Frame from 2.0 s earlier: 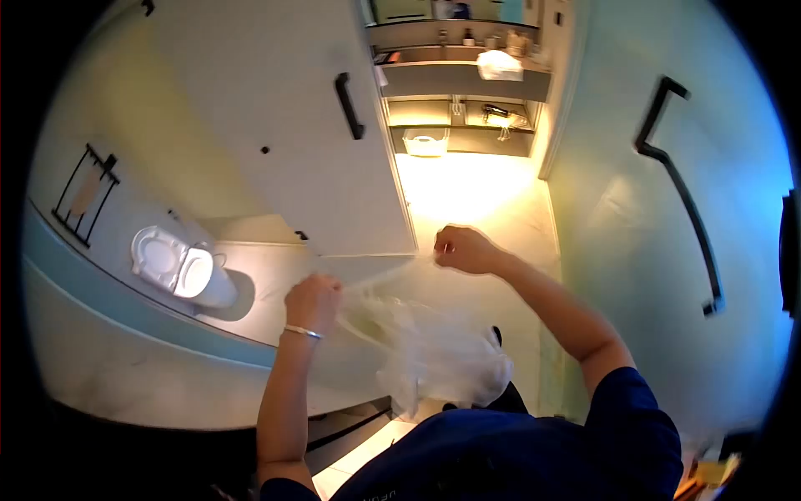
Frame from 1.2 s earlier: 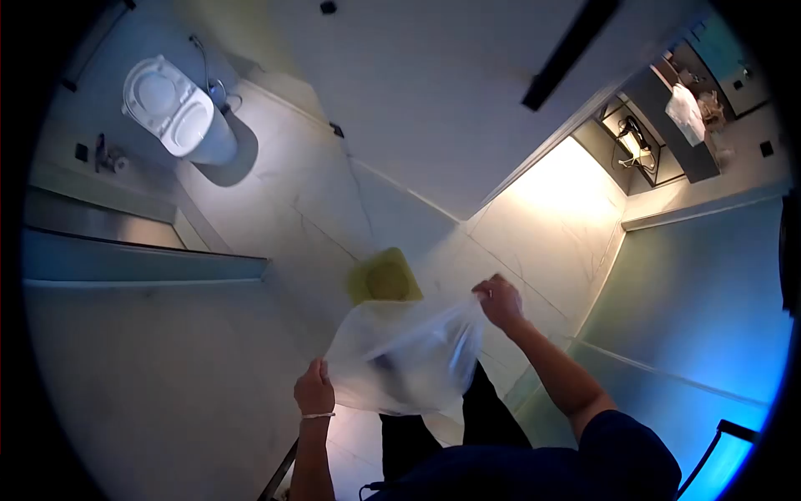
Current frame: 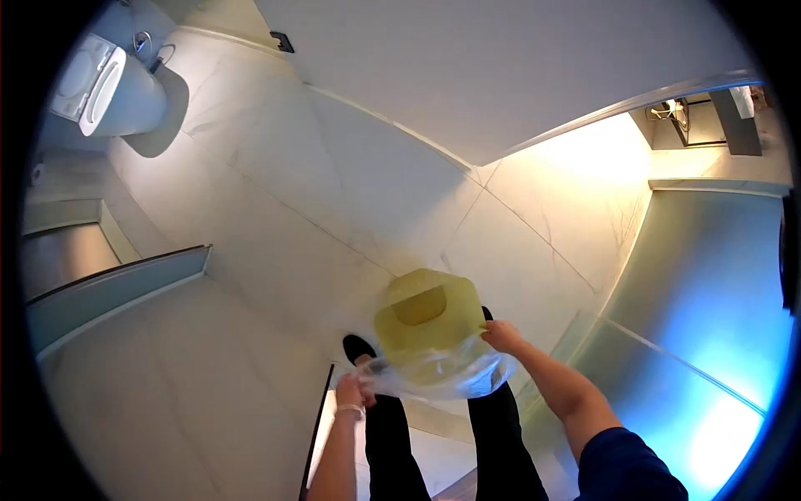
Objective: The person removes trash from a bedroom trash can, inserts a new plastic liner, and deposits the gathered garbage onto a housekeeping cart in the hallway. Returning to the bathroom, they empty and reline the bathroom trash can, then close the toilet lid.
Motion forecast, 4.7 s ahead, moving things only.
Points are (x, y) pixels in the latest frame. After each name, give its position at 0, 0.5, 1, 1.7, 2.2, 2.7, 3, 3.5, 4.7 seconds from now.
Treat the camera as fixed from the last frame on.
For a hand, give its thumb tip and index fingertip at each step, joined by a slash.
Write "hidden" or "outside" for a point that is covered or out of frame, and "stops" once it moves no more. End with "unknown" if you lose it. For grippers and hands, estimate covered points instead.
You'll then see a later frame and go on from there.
clear plastic trash bag: (436, 372) (427, 307) (433, 338) (432, 333) (439, 338) (427, 336) (431, 337) (440, 342) (419, 349)
yellow-green trash can: (428, 323) (428, 323) (428, 323) (428, 323) (428, 323) (428, 323) (428, 323) (428, 323) (398, 309)
left hand: (354, 371)/(361, 372) (366, 370)/(354, 358) (417, 367)/(427, 350) (371, 339)/(382, 337) (377, 358)/(386, 363) (372, 332)/(370, 325) (374, 325)/(376, 329) (405, 407)/(406, 397) (358, 346)/(354, 345)
right hand: (483, 334)/(487, 334) (530, 319)/(517, 301) (412, 320)/(411, 316) (493, 301)/(486, 304) (405, 323)/(403, 316) (467, 299)/(476, 285) (481, 281)/(482, 287) (486, 364)/(487, 363) (424, 340)/(425, 341)

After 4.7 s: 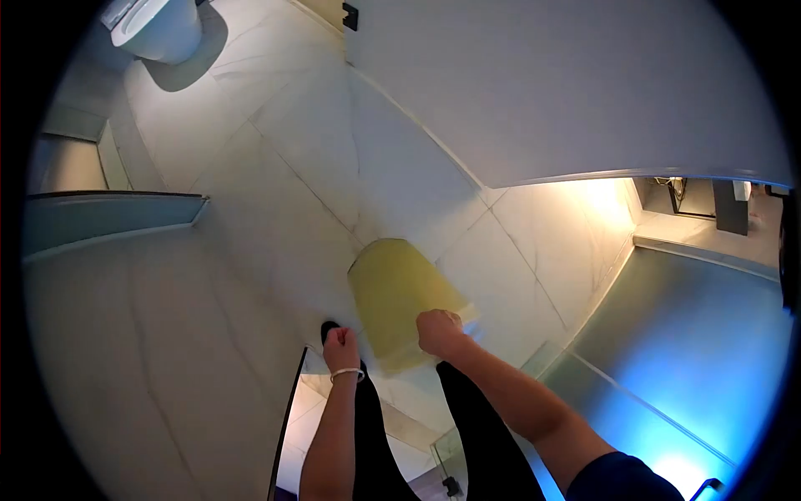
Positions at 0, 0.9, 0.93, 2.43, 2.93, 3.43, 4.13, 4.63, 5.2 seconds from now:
clear plastic trash bag: (419, 344) (431, 338) (432, 345) outside outside outside hidden hidden hidden
yellow-green trash can: (403, 303) (432, 322) (433, 326) (168, 6) outside outside stops
left hand: (355, 333)/(351, 332) (461, 389)/(458, 384) (463, 392)/(460, 386) outside (112, 69)/(119, 74) (129, 32)/(130, 44) unknown
right hand: (430, 336)/(430, 338) (508, 353)/(503, 364) (519, 358)/(511, 369) outside outside outside unknown

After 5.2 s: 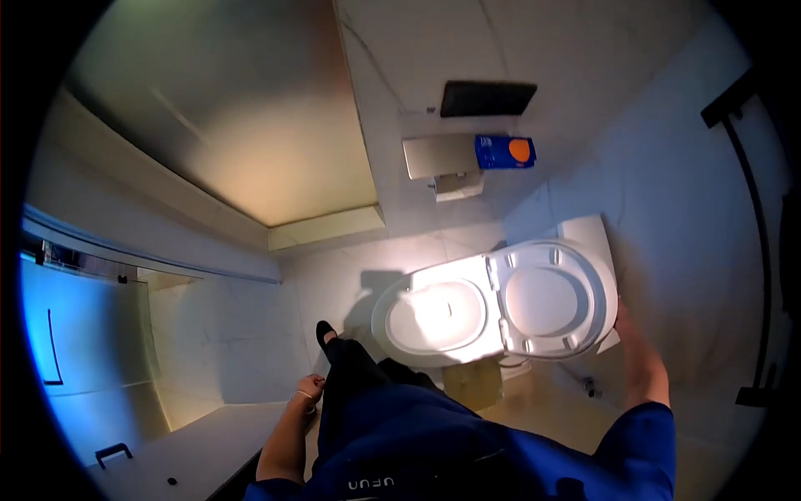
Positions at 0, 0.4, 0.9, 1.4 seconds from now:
left hand: (323, 381)/(322, 381) (316, 365)/(314, 366) (320, 375)/(310, 385) (329, 358)/(318, 367)

